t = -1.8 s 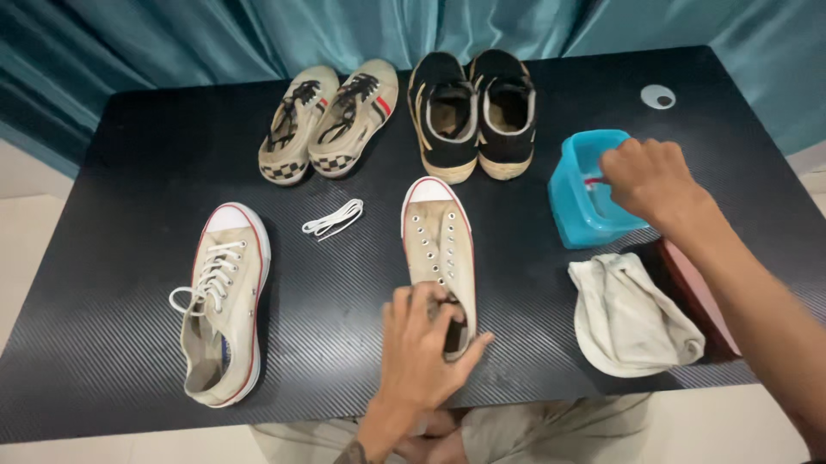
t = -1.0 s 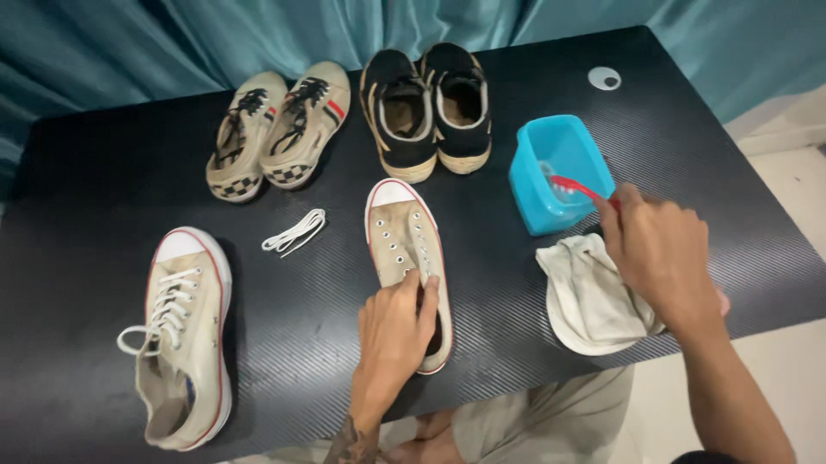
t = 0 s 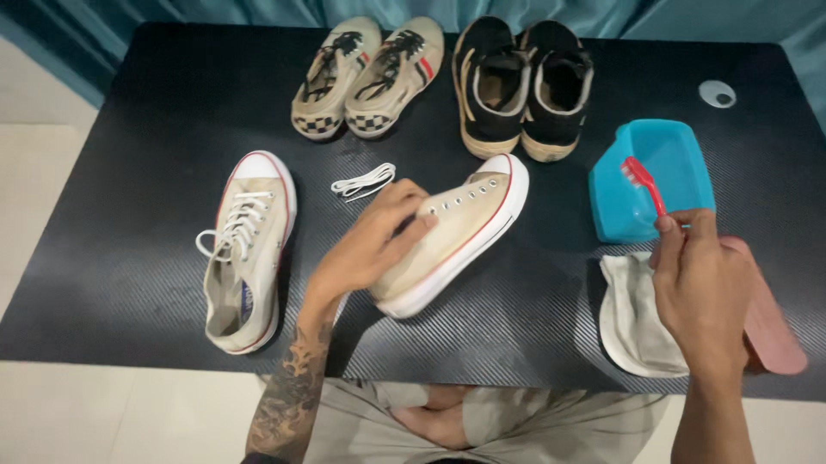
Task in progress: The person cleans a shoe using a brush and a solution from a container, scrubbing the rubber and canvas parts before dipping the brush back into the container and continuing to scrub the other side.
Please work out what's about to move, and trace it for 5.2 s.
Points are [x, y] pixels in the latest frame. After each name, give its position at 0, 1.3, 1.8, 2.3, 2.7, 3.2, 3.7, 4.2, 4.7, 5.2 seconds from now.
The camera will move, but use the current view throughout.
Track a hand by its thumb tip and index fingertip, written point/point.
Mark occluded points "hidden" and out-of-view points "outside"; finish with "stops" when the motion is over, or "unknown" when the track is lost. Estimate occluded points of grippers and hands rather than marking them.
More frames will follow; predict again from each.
unlaced beige canvas sneaker: [449, 237] [444, 234] [447, 237] [455, 234] [466, 236] [462, 235] [456, 233] [455, 236] [452, 234] [452, 219]
red toothbrush: [656, 198] [468, 251] [478, 240] [606, 202] [645, 185] [681, 170] [709, 159] [644, 187] [692, 212] [696, 188]
left hand: [434, 219]/[432, 226] [400, 219]/[407, 243] [407, 220]/[409, 246] [414, 224]/[403, 253] [426, 230]/[411, 262] [423, 229]/[410, 263] [413, 222]/[406, 254] [411, 224]/[404, 256] [406, 218]/[395, 252] [414, 204]/[411, 233]
right hand: [669, 222]/[673, 226] [475, 262]/[472, 266] [487, 249]/[486, 255] [611, 202]/[604, 243] [682, 371]/[672, 394] outside [720, 169]/[739, 196] [655, 189]/[674, 194] [713, 223]/[737, 266] [707, 205]/[723, 222]

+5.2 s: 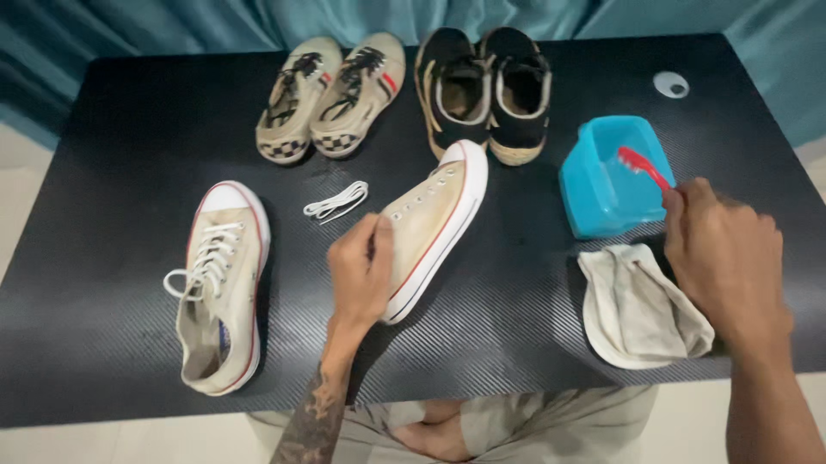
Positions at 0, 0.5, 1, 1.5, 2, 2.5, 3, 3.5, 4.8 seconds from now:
unlaced beige canvas sneaker: [425, 232] [410, 221] [386, 207] [396, 202] [388, 204] [389, 203] stops
red toothbrush: [659, 180] [436, 214] [428, 190] [429, 186] [430, 181] [438, 178] [432, 183] [431, 190] [449, 166]
left hand: [385, 220]/[385, 249] [362, 204]/[372, 224] [348, 202]/[361, 214] [355, 193]/[370, 209] [348, 192]/[364, 206] [350, 193]/[364, 210] [351, 191]/[362, 210] [348, 194]/[362, 217] [358, 196]/[369, 217]
right hand: [671, 196]/[688, 210] [449, 223]/[448, 228] [443, 200]/[442, 210] [443, 195]/[443, 208] [442, 191]/[439, 197] [447, 190]/[451, 195] [445, 195]/[444, 204] [443, 204]/[440, 208] [460, 177]/[456, 182]

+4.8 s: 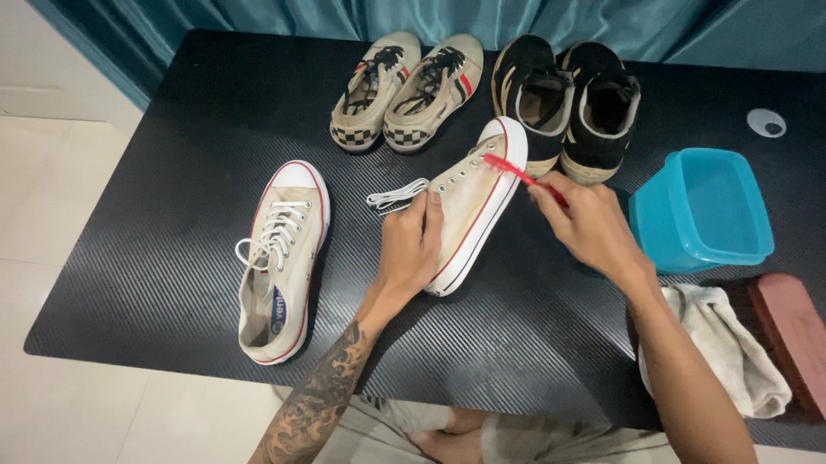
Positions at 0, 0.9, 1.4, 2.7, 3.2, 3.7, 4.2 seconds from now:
red toothbrush: [525, 178] [502, 220] [500, 226] [511, 198] [517, 191] [506, 207] [499, 220]
right hand: [536, 191]/[530, 196] [514, 227]/[505, 236] [511, 234]/[503, 241] [518, 212]/[513, 214] [526, 204]/[517, 208] [519, 218]/[509, 223] [509, 229]/[502, 235]

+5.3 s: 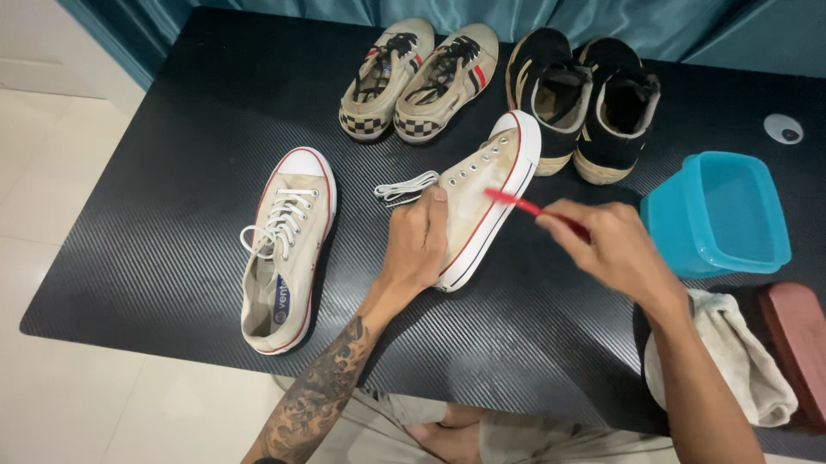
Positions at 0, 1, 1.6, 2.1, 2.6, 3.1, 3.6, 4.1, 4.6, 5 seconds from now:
red toothbrush: [533, 210] [536, 211] [523, 223] [513, 222] [511, 225] [518, 204] [519, 200] [517, 205] [514, 217] [513, 219]
right hand: [543, 221]/[536, 225] [545, 226]/[542, 225] [535, 239]/[528, 234] [524, 232]/[514, 233] [521, 235]/[509, 236] [527, 219]/[517, 220] [531, 213]/[519, 214] [526, 220]/[516, 222] [524, 229]/[515, 234] [522, 236]/[515, 233]

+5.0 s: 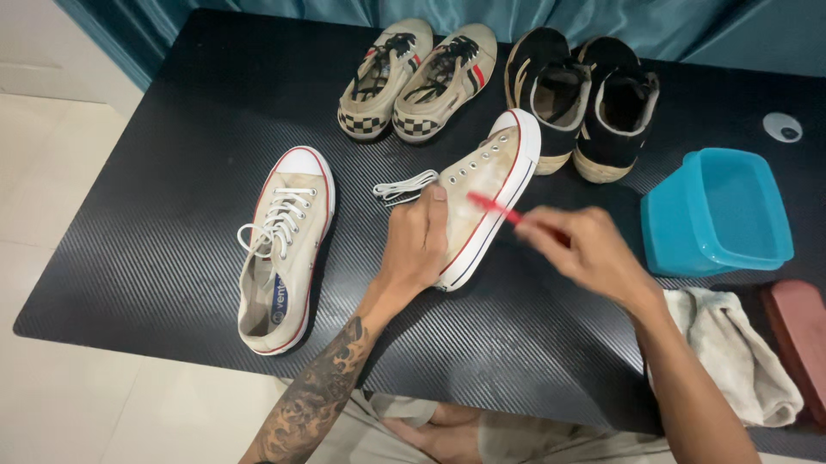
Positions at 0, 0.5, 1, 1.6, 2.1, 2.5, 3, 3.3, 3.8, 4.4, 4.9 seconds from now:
red toothbrush: [512, 217] [501, 207] [495, 193] [497, 188] [493, 194] [646, 164] [705, 205] [711, 215] [751, 248] [569, 212] [493, 194]
left hand: [435, 191]/[447, 213] [431, 193]/[445, 212] [432, 194]/[444, 214] [436, 195]/[448, 215] [436, 195]/[445, 215] [449, 200]/[449, 212] [447, 198]/[434, 223] [449, 199]/[437, 223] [447, 201]/[446, 215] [437, 197]/[439, 223] [451, 206]/[447, 215]
right hand: [521, 233]/[515, 231] [513, 225]/[502, 231] [504, 209]/[496, 216] [508, 205]/[501, 213] [500, 212]/[500, 223] [654, 184]/[650, 194] [708, 208]/[735, 219] [714, 222]/[739, 222] [765, 256]/[786, 278] [586, 234]/[574, 251] [507, 211]/[500, 221]

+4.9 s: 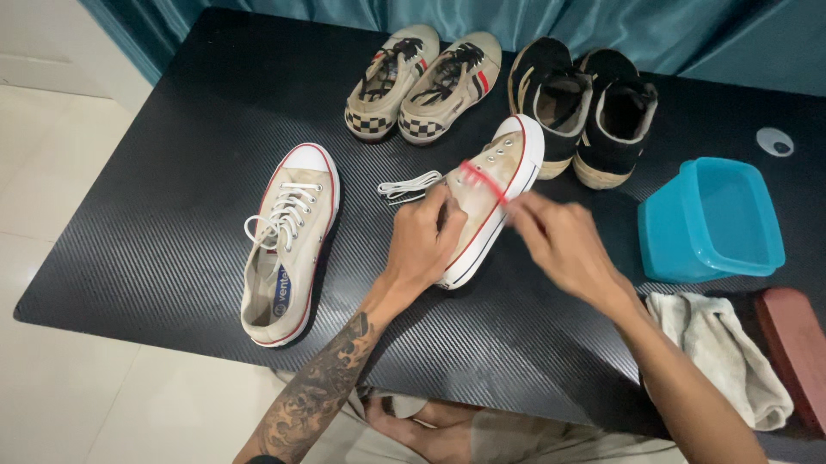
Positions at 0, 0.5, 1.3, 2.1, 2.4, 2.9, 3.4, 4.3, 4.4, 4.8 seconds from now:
red toothbrush: [497, 192] [520, 175] [537, 157] [547, 144] [549, 159] [559, 164] [565, 161] [552, 179] [563, 159] [542, 184]
right hand: [511, 209]/[503, 219] [526, 190]/[531, 197] [549, 171]/[552, 175] [558, 155]/[564, 163] [563, 172]/[564, 177] [569, 177]/[568, 178] [574, 173]/[580, 177] [567, 189]/[555, 185] [578, 173]/[571, 172] [556, 192]/[553, 203]

